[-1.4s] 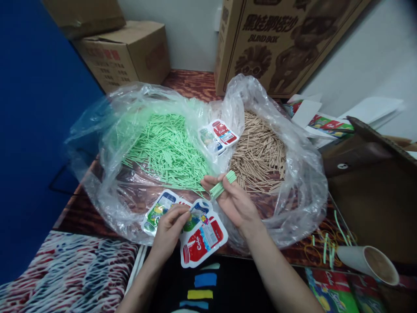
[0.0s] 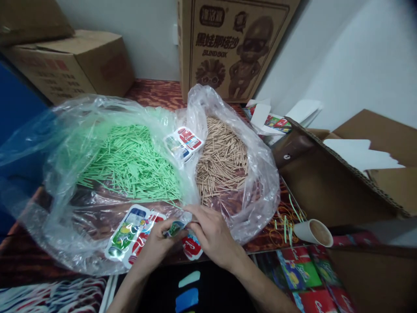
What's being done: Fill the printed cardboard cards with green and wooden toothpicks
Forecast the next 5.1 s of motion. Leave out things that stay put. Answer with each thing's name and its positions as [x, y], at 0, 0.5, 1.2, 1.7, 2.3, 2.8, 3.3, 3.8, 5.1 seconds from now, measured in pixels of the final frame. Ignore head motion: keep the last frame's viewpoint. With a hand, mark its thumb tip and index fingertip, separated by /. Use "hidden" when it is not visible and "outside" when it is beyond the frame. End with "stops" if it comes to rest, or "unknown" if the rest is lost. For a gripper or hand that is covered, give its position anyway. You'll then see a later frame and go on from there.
printed red and green soda-shaped packet: [185, 237] [206, 230] [187, 223] [185, 223] [175, 219] [174, 222] [169, 223] [172, 225] [179, 240]
bunch of wood-colored sticks: hidden hidden hidden hidden [225, 188] [223, 188] [215, 205] [214, 210] [213, 211]
left hand: [187, 233]/[184, 236] [196, 227]/[209, 226] [186, 215]/[189, 203] [183, 215]/[186, 204] [173, 215]/[173, 216] [171, 220]/[170, 215] [167, 220]/[166, 219] [169, 224]/[168, 221] [176, 231]/[176, 234]
right hand: [191, 224]/[179, 210] [221, 184]/[217, 188] [223, 171]/[221, 171] [223, 171]/[221, 175] [222, 180]/[221, 178] [219, 185]/[218, 171] [212, 204]/[211, 195] [208, 209]/[204, 212] [207, 209]/[203, 213]

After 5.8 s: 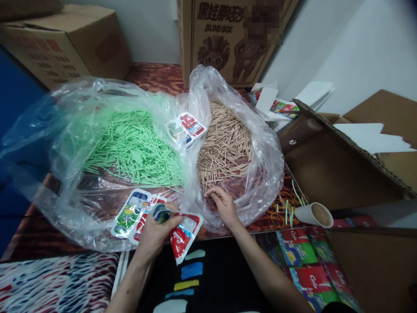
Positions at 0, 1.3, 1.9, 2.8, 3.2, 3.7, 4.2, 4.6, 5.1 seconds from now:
printed red and green soda-shaped packet: [177, 230] [179, 220] [186, 218] [185, 220] [186, 221] [178, 216] [186, 214] [187, 215] [192, 216]
bunch of wood-colored sticks: [217, 195] [215, 195] [214, 199] [202, 208] [204, 211] [214, 199] [211, 187] [215, 184] [204, 186]
left hand: [181, 218]/[174, 214] [177, 209]/[172, 203] [183, 207]/[180, 210] [188, 202]/[186, 206] [188, 206]/[184, 207] [174, 206]/[176, 205] [186, 209]/[187, 215] [187, 208]/[188, 213] [192, 211]/[192, 214]
right hand: [211, 193]/[207, 196] [207, 195]/[204, 199] [207, 198]/[205, 200] [195, 209]/[191, 215] [198, 210]/[191, 215] [211, 194]/[210, 196] [211, 187]/[206, 191] [215, 182]/[213, 188] [205, 175]/[205, 178]

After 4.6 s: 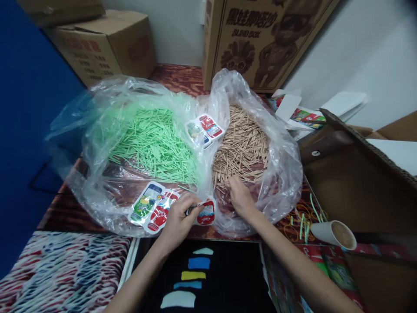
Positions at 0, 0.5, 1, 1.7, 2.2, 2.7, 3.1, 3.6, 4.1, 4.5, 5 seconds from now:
printed red and green soda-shaped packet: [201, 212] [205, 213] [205, 216] [206, 219] [201, 218] [197, 211] [193, 215] [173, 218] [163, 204] [107, 193] [126, 179]
bunch of wood-colored sticks: [228, 186] [223, 186] [217, 190] [220, 191] [210, 196] hidden hidden hidden hidden hidden hidden
left hand: [202, 205]/[202, 211] [206, 209]/[206, 213] [206, 209]/[205, 212] [205, 208]/[206, 213] [202, 205]/[206, 209] [194, 201]/[199, 207] [191, 206]/[196, 212] [166, 211]/[171, 216] [161, 213]/[166, 215] [99, 190]/[102, 189] [123, 171]/[122, 171]
right hand: [228, 185]/[226, 190] [225, 176]/[224, 178] [217, 185]/[216, 189] [214, 190]/[214, 193] [205, 201]/[201, 200] [208, 205]/[198, 207] [202, 212]/[197, 218] [177, 213]/[177, 224] [148, 150]/[149, 152] [158, 154]/[156, 153] [167, 142]/[167, 146]

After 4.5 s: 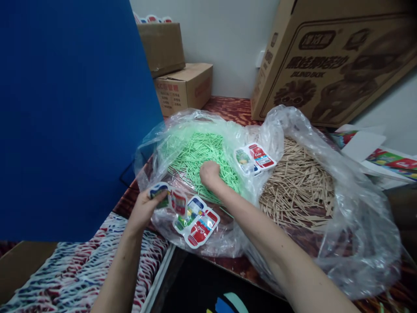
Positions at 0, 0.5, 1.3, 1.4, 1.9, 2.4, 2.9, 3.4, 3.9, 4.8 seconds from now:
printed red and green soda-shaped packet: [168, 197] [177, 188] [180, 186] [183, 186] [178, 187] stops
printed red and green soda-shaped packet: [197, 222] [197, 222] [197, 222] [197, 222] [197, 222] [197, 222] [206, 225] [207, 224] [200, 221] [221, 245]
bunch of green sticks: hidden [222, 170] [231, 189] [232, 194] [232, 212] [232, 223] stops
left hand: [168, 194]/[167, 193] [180, 181]/[176, 180] [180, 179]/[175, 168] [187, 182]/[183, 172] [230, 216]/[234, 199] [195, 213]/[191, 203] [196, 212]/[194, 216] [194, 211]/[197, 210] [189, 210]/[189, 208] [208, 225]/[207, 228]
right hand: [206, 173]/[204, 171] [219, 164]/[218, 167] [230, 182]/[232, 186] [229, 185]/[231, 190] [226, 214]/[222, 213] [227, 220]/[222, 224] stops

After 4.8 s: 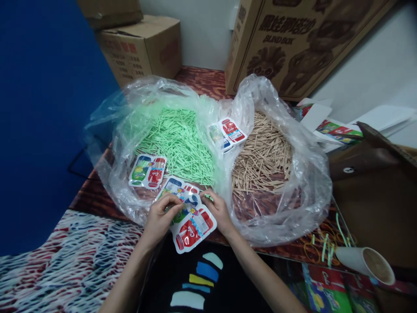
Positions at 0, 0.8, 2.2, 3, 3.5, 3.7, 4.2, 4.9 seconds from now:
printed red and green soda-shaped packet: [191, 223] [177, 228] [193, 228] [188, 224] [217, 225] [226, 216] [238, 211] [226, 219]
bunch of green sticks: [208, 197] [206, 170] [208, 186] hidden hidden hidden hidden hidden
left hand: [181, 205]/[180, 208] [175, 206]/[174, 209] [189, 206]/[186, 207] [187, 201]/[183, 202] [201, 221]/[199, 222] [205, 212]/[204, 212] [217, 210]/[214, 213] [222, 216]/[223, 217]
right hand: [202, 197]/[199, 201] [203, 168]/[205, 173] [206, 174]/[206, 178] [201, 199]/[196, 189] [212, 207]/[205, 200] [216, 204]/[221, 215] [259, 184]/[254, 188] [286, 184]/[276, 182]

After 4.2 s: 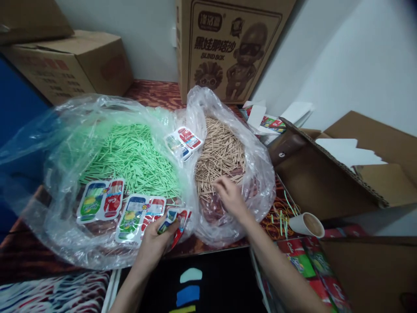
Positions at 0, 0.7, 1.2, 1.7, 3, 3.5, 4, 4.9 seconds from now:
printed red and green soda-shaped packet: [175, 225] [181, 234] [182, 233] [181, 233] hidden hidden hidden [164, 230]
left hand: [180, 222]/[179, 226] [187, 227]/[190, 227] [187, 227]/[189, 226] [188, 229]/[185, 232] unknown
right hand: [216, 184]/[214, 189] [242, 177]/[236, 177] [237, 177]/[235, 180] [217, 181]/[218, 181] [206, 202]/[204, 201] [214, 194]/[213, 196] [209, 201]/[207, 201] [205, 209]/[199, 210]

